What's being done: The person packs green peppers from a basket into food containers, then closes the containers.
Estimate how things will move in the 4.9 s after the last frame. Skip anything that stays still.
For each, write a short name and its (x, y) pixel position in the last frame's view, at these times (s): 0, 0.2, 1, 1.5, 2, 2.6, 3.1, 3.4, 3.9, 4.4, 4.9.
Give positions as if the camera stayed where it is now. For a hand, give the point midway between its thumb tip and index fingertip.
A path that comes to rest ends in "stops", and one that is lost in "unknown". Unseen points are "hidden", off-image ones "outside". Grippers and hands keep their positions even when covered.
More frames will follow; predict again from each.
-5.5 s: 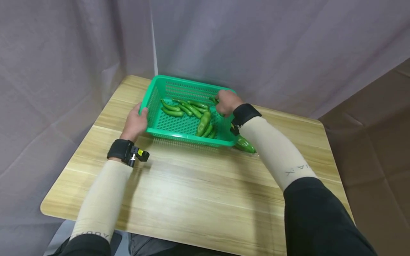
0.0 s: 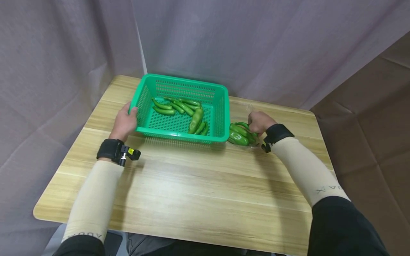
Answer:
slim tapered green pepper: (201, 127) (201, 127) (201, 127) (201, 127) (201, 127) (201, 127) (201, 127) (201, 127) (201, 127) (195, 128) (188, 129)
large plump green pepper: (196, 119) (196, 119) (196, 119) (196, 119) (196, 119) (196, 119) (196, 119) (196, 119) (196, 119) (186, 119) (182, 117)
right hand: (258, 128) (258, 128) (256, 128) (258, 126) (258, 129) (258, 125) (236, 104) (221, 106) (212, 120) (207, 126) (202, 125)

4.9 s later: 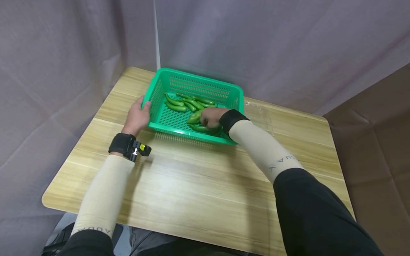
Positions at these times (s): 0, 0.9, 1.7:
slim tapered green pepper: (201, 128) (195, 123) (193, 122)
right hand: (215, 125) (206, 121) (206, 122)

